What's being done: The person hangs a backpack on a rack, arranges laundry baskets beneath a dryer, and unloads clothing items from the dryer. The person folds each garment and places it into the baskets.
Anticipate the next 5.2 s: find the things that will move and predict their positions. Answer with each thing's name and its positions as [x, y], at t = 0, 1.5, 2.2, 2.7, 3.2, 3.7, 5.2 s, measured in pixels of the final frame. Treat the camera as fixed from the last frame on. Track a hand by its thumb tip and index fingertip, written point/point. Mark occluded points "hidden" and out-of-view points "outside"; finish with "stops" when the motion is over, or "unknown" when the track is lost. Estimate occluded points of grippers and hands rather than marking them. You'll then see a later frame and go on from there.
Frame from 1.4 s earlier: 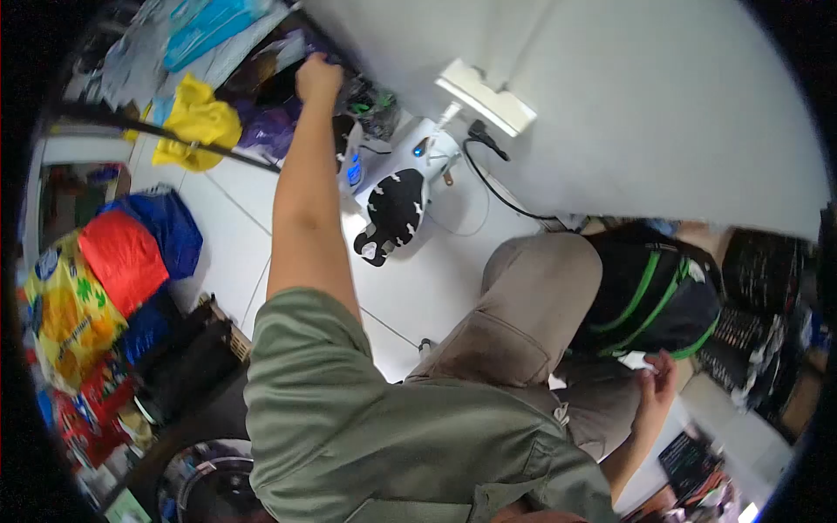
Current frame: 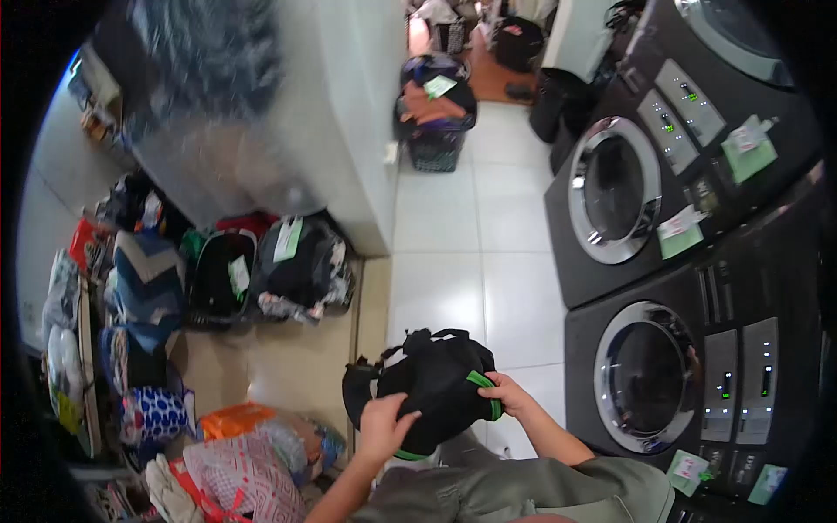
black backpack with green trim: [432, 390] [563, 31] [645, 62] [674, 52] [685, 65] [674, 75] [654, 73]
left hand: [417, 414]/[405, 397] outside [666, 8]/[674, 17] [699, 2]/[705, 4] [719, 19]/[724, 28] [721, 36]/[722, 42] [589, 94]/[594, 98]
right hand: [477, 393]/[476, 386] [598, 52]/[588, 51] [632, 84]/[633, 85] [625, 82]/[627, 84] [631, 80]/[633, 81] [625, 77]/[629, 77] [492, 144]/[492, 148]

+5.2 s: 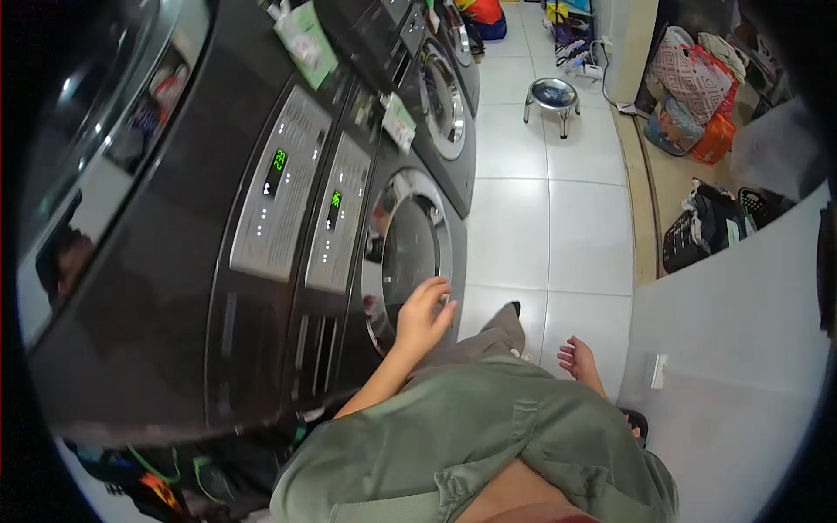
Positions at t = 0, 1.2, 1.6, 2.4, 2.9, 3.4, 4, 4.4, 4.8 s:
left hand: [453, 305]/[448, 292] [519, 35]/[513, 36] [567, 135]/[562, 147] [586, 383]/[585, 392] [462, 518]/[466, 522] outside outside/[603, 522] outside/[601, 520] outside
right hand: [574, 337]/[568, 341] [591, 85]/[593, 86] [552, 76]/[557, 75] [511, 271]/[510, 266] [390, 437]/[392, 431] [399, 473]/[399, 467] outside outside outside

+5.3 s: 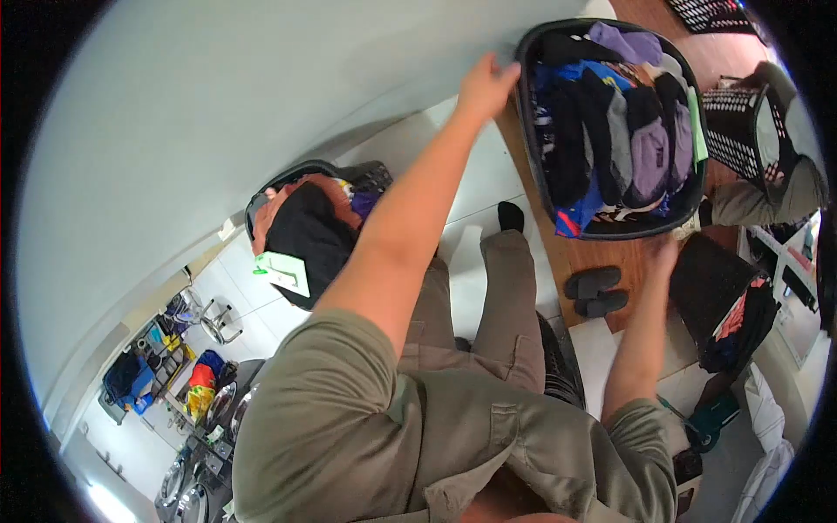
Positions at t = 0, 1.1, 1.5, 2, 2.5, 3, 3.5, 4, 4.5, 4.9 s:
black basket of purple and blue clothes: [612, 128] [611, 198] stops
black basket of black and orange clothes: [311, 233] [418, 190] [458, 195] stops
black laundry basket with round holes: [562, 366] [562, 366] [530, 426] [528, 427] [511, 508] outside [262, 439] [209, 416] [184, 396] [197, 391]
left hand: [514, 69]/[496, 60] [357, 262]/[360, 253] [398, 269]/[393, 266] [547, 400]/[561, 392] [548, 490]/[554, 487] outside [297, 468]/[303, 468] [232, 447]/[235, 446] [194, 399]/[197, 397] [200, 393]/[204, 393]
right hand: [673, 224]/[665, 211] [507, 248]/[518, 233] [497, 415]/[493, 422] [479, 419]/[470, 420] [458, 485]/[457, 485] [364, 486]/[363, 482] [234, 383]/[235, 382] [197, 386]/[199, 381] [174, 386]/[174, 383] [171, 374]/[172, 365]

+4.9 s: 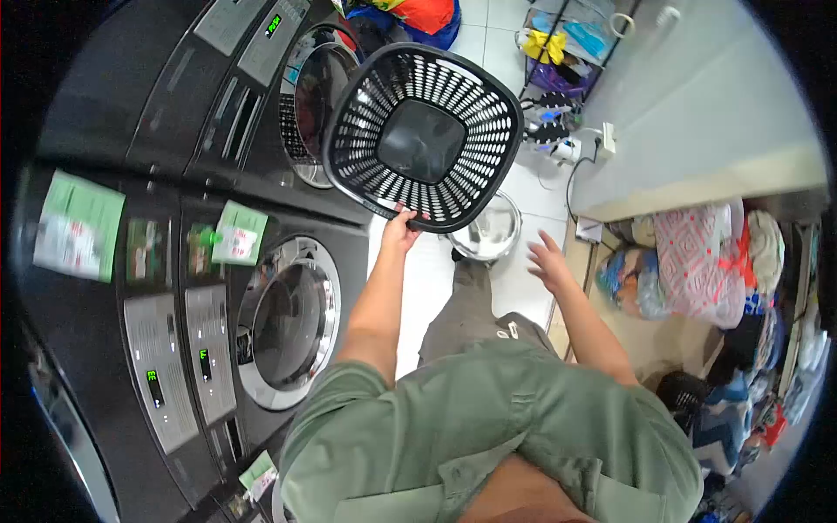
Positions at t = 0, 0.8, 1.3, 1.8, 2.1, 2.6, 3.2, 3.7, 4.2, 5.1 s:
black laundry basket with slotted panels: [301, 489] [301, 489] [301, 489] [301, 489] [301, 489] [301, 489] [301, 489] [301, 489] [301, 489] [352, 512]
left hand: [413, 215]/[403, 202] [351, 4]/outside outside unknown
right hand: [530, 251]/[540, 238] [485, 40]/[483, 41] [488, 51]/[484, 54] [503, 63]/[501, 63] [531, 78]/[529, 79] [528, 86]/[528, 89] [510, 151]/[513, 146] [419, 332]/[423, 325] [357, 485]/[361, 481] [353, 514]/[353, 513]

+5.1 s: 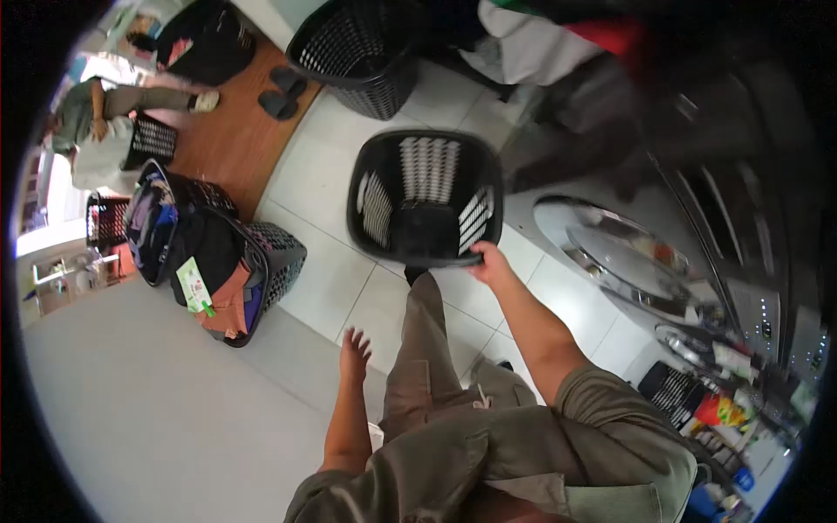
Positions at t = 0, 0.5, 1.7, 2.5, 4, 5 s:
black laundry basket with slotted panels: [425, 199] [632, 446] [710, 467] [694, 418] stops
left hand: [346, 337]/[355, 332] [580, 405]/[574, 401] [683, 410]/[682, 397] [672, 403]/[670, 397] [781, 443]/[781, 442] unknown
right hand: [475, 245]/[474, 243] [598, 447]/[595, 441] [684, 480]/[683, 478] [676, 421]/[675, 417] unknown

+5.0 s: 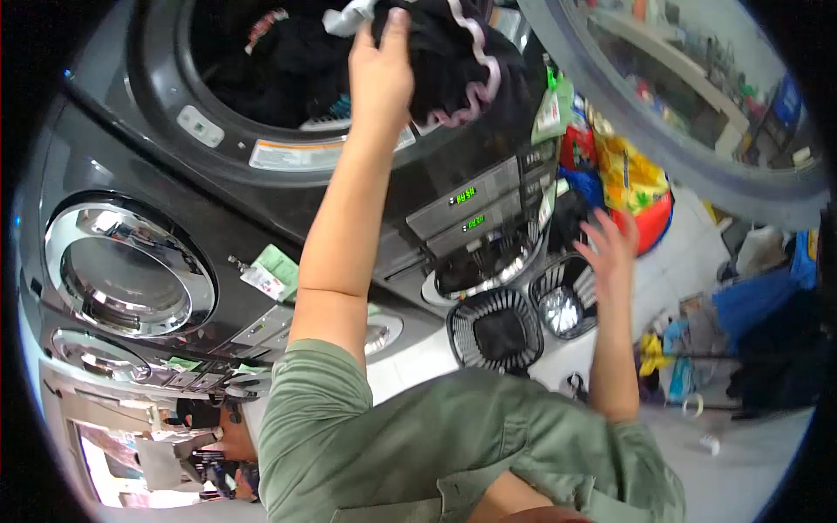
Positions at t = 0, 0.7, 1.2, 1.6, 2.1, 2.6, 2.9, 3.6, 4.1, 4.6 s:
black garment with pink trim: [447, 65] [495, 322] [500, 331] stops
left hand: [403, 20]/[390, 18] [445, 307]/[430, 296] [444, 329]/[436, 317] [445, 334]/[442, 325] [553, 270]/[555, 263] [555, 232]/[552, 238] [552, 228]/[548, 235] [553, 231]/[550, 239] [430, 401]/[423, 397] [440, 360]/[437, 355]
right hand: [614, 228]/[627, 211] [523, 309]/[536, 301] [603, 394]/[607, 400] [569, 365]/[574, 368] [599, 282]/[602, 281] [612, 282]/[613, 279] [603, 279]/[601, 273] [601, 280]/[603, 273] [529, 420]/[528, 424] [520, 330]/[527, 323]

